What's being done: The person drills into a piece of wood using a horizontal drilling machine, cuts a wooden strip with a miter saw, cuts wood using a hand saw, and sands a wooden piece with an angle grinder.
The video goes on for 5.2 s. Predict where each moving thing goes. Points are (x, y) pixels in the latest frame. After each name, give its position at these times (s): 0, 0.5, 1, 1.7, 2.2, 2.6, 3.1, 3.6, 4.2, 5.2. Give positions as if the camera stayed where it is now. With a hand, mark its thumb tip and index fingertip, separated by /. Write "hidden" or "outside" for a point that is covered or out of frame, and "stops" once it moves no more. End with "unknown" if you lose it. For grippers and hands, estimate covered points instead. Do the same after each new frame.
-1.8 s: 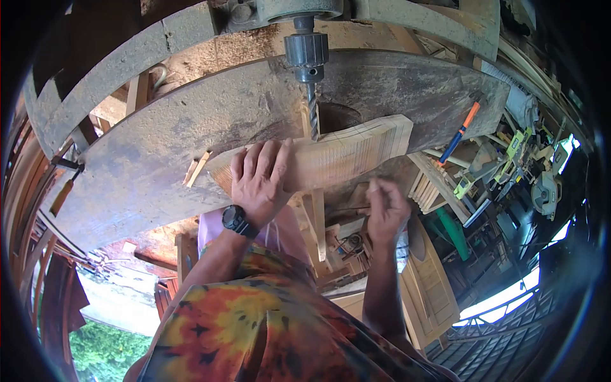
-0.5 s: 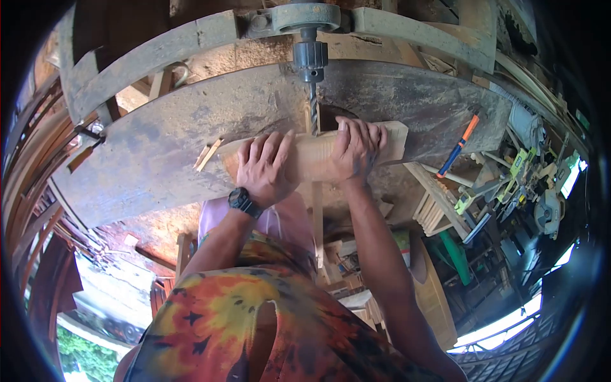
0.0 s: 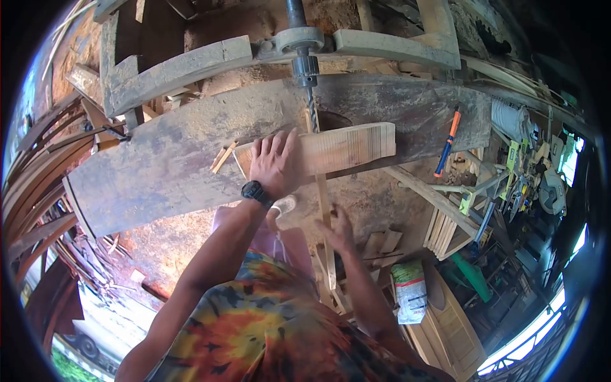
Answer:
curved wooden block: (320, 153) (308, 178) (185, 160) (186, 217) stops
long thin wooden strip: (325, 212) (326, 207) (344, 244) (351, 282) (366, 279) (420, 299) (471, 277) (517, 235) (516, 213) (513, 180)
yellow tape measure: hidden hidden hidden hidden hidden hidden (525, 197) (525, 197) (525, 197) (473, 260)
left hand: (308, 173)/(296, 125) (288, 194)/(278, 155) (185, 209)/(146, 199) (352, 316)/(348, 275) (384, 305)/(385, 292) (411, 314)/(412, 295) (479, 274)/(474, 264) (520, 234)/(513, 227) (514, 216)/(509, 213) (509, 178)/(510, 176)
right hand: (323, 217)/(335, 202) (318, 228)/(324, 221) (331, 261)/(337, 252) (340, 292)/(344, 278) (359, 291)/(367, 277) (401, 301)/(416, 299) (436, 369)/(449, 368) (480, 368)/(482, 367) (514, 212)/(518, 210) (469, 257)/(473, 258)

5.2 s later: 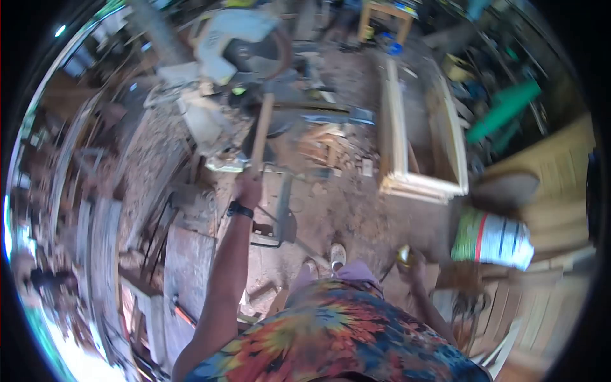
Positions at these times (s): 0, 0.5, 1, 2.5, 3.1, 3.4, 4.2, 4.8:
long thin wooden strip: (256, 162) (250, 169) (244, 175) (248, 168) (247, 170) (246, 171) (246, 172) (251, 158)
yellow tape measure: (405, 256) (415, 379) outside hidden hidden hidden hidden hidden
grey and green miter saw: (241, 48) (241, 48) (241, 48) (247, 41) (258, 55) (257, 56) (246, 45) (237, 40)
left hand: (253, 176)/(250, 173) (286, 158)/(274, 150) (250, 178)/(234, 173) (249, 187)/(238, 191) (249, 187)/(238, 191) (248, 187)/(238, 191) (249, 186)/(238, 190) (247, 176)/(232, 173)
right hand: (398, 258)/(408, 244) (415, 374)/(418, 381) outside outside (293, 26)/(285, 15) (293, 27)/(288, 16) (279, 8)/(266, 3) (258, 1)/outside

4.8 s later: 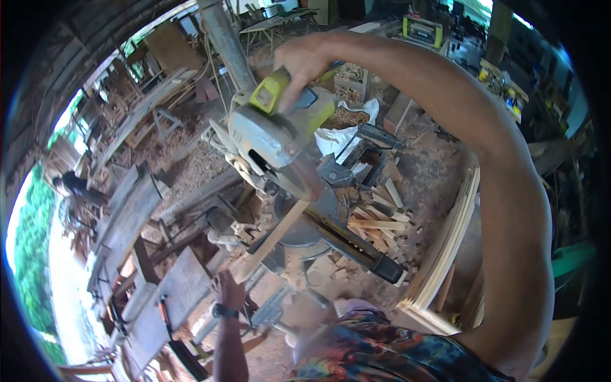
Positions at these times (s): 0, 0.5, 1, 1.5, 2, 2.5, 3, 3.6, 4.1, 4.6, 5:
long thin wooden strip: (250, 265) (251, 273) (251, 273) (251, 273) (258, 251) (278, 293) (415, 212) (438, 140) (431, 105) (427, 83) (407, 68)
grey and green miter saw: (272, 141) (258, 124) (265, 113) (280, 137) stops
left hand: (243, 275)/(232, 265) (333, 135)/(323, 104) (300, 151)/(301, 132) (310, 207)/(309, 190) (257, 262)/(240, 248) (270, 313)/(262, 302) (418, 229)/(409, 232) (442, 146)/(434, 148) (432, 102)/(429, 110) (426, 77)/(428, 87) (410, 66)/(411, 71)
right hand: (289, 108)/(297, 89) (284, 105)/(294, 85) (290, 100)/(289, 77) (343, 128)/(343, 69) (438, 306)/(443, 305) (461, 324)/(457, 324) (468, 303)/(468, 300) (498, 203)/(495, 204) (502, 204)/(501, 206) (476, 111)/(475, 113) (463, 104)/(462, 106)

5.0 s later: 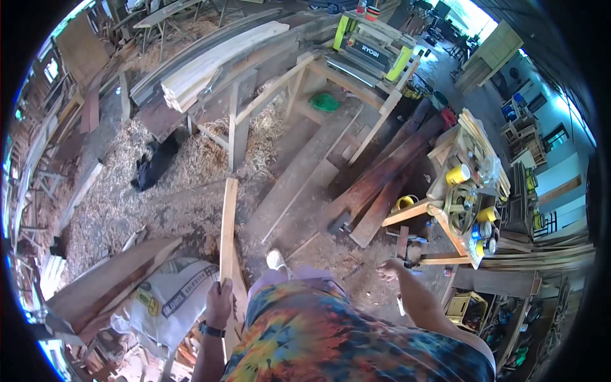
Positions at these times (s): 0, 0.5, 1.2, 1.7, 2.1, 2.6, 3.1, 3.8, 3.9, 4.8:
long thin wooden strip: (226, 267) (216, 203) (264, 197) (286, 222) (296, 238) (330, 307) (370, 362) outside outside outside
hand saw with dark handle: hidden hidden hidden hidden hidden (243, 139) outside outside hidden hidden
left hand: (229, 279)/(229, 289) (227, 215)/(222, 224) (285, 203)/(275, 209) (311, 224)/(303, 235) (321, 239)/(316, 252) (348, 301)/(347, 309) (375, 348)/(382, 346) outside outside outside
right hand: (377, 267)/(374, 266) (368, 165)/(364, 159) (313, 67)/(313, 63) (310, 51)/(310, 46) (296, 48)/(294, 42) (240, 146)/(234, 139) (238, 381)/outside outside unknown

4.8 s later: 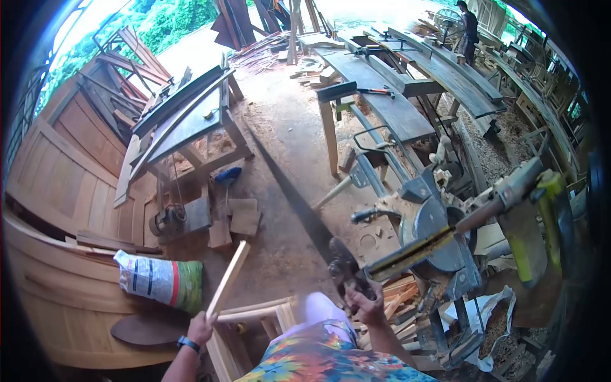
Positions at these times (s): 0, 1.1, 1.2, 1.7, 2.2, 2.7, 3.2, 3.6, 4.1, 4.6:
long thin wooden strip: (218, 299) (224, 123) (228, 114) (235, 70) (225, 56) (216, 60) (209, 62) (208, 59) stops
hand saw with dark handle: (313, 224) (277, 70) (273, 63) (280, 42) (264, 30) (228, 41) (225, 44) (226, 36) stops
left hand: (215, 313)/(210, 320) (226, 120)/(225, 129) (232, 111)/(229, 119) (238, 66)/(235, 72) (228, 53)/(224, 57) (218, 57)/(217, 62) (209, 61)/(209, 64) (208, 58)/(205, 61) stops
right hand: (348, 288)/(352, 291) (289, 80)/(290, 81) (285, 72)/(287, 73) (288, 46)/(289, 47) (274, 30)/(276, 30) (239, 38)/(241, 39) (237, 35)/(238, 35) (236, 29)/(238, 29) (232, 29)/(234, 30) (230, 31)/(231, 32)

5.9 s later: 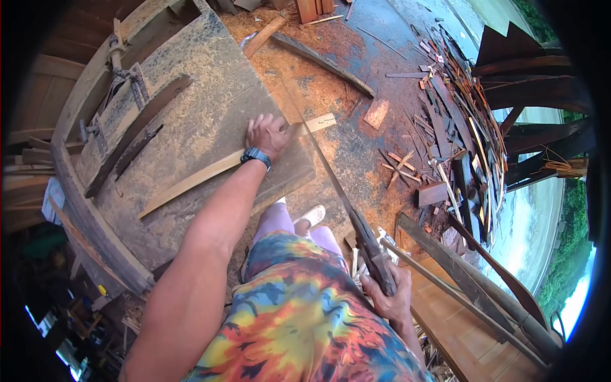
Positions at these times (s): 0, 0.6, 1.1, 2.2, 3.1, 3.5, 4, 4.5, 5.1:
hand saw with dark handle: (346, 202) (331, 168) (315, 140) (308, 121) (297, 106) (335, 163) (338, 162) (338, 146) (350, 150)
right hand: (362, 275)/(373, 277) (354, 243)/(363, 246) (332, 201)/(341, 208) (321, 175)/(335, 185) (312, 155)/(325, 165) (355, 233)/(365, 234) (366, 241)/(377, 244) (358, 221)/(369, 228) (372, 242)/(375, 227)

